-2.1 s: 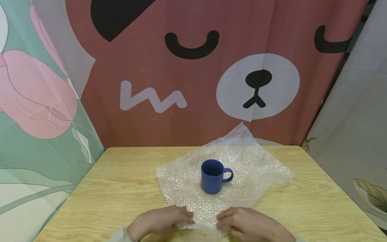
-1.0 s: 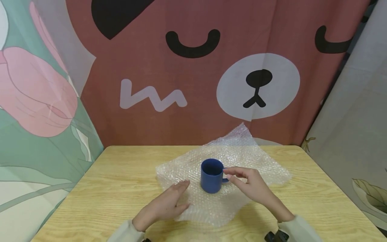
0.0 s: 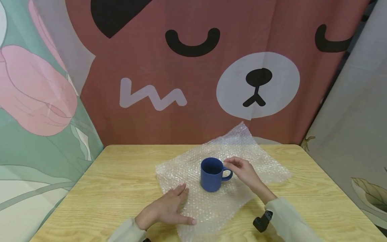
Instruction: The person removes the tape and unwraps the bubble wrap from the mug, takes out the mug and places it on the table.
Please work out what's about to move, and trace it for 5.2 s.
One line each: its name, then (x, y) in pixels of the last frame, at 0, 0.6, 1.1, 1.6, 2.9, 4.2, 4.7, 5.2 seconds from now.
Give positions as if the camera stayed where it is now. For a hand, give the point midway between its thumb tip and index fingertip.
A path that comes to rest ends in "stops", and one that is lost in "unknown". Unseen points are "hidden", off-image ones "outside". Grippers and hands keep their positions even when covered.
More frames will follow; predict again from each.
blue mug: (212, 175) (212, 175) (212, 175) (211, 175) (213, 174) (227, 166) (234, 164) (243, 161)
left hand: (192, 205) (192, 212) (191, 212) (191, 213) (190, 213) (184, 204) (179, 206) (180, 206)
right hand: (226, 164) (226, 166) (227, 169) (226, 169) (228, 168) (244, 162) (251, 160) (261, 156)

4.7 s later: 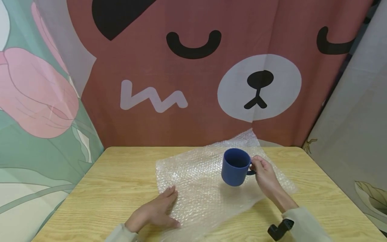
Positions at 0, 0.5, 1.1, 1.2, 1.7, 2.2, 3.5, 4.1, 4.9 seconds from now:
blue mug: (235, 167) (245, 164) (255, 160) (258, 160) (266, 158) hidden (288, 151) (290, 153) (289, 154)
right hand: (252, 163) (263, 159) (275, 156) (277, 156) (285, 153) unknown

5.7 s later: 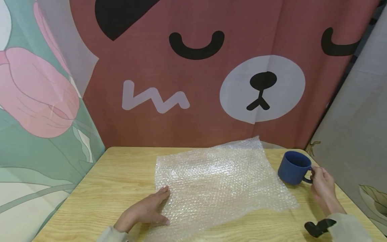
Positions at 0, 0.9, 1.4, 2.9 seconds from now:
right hand: (315, 170) (312, 170) (310, 168) (306, 165)

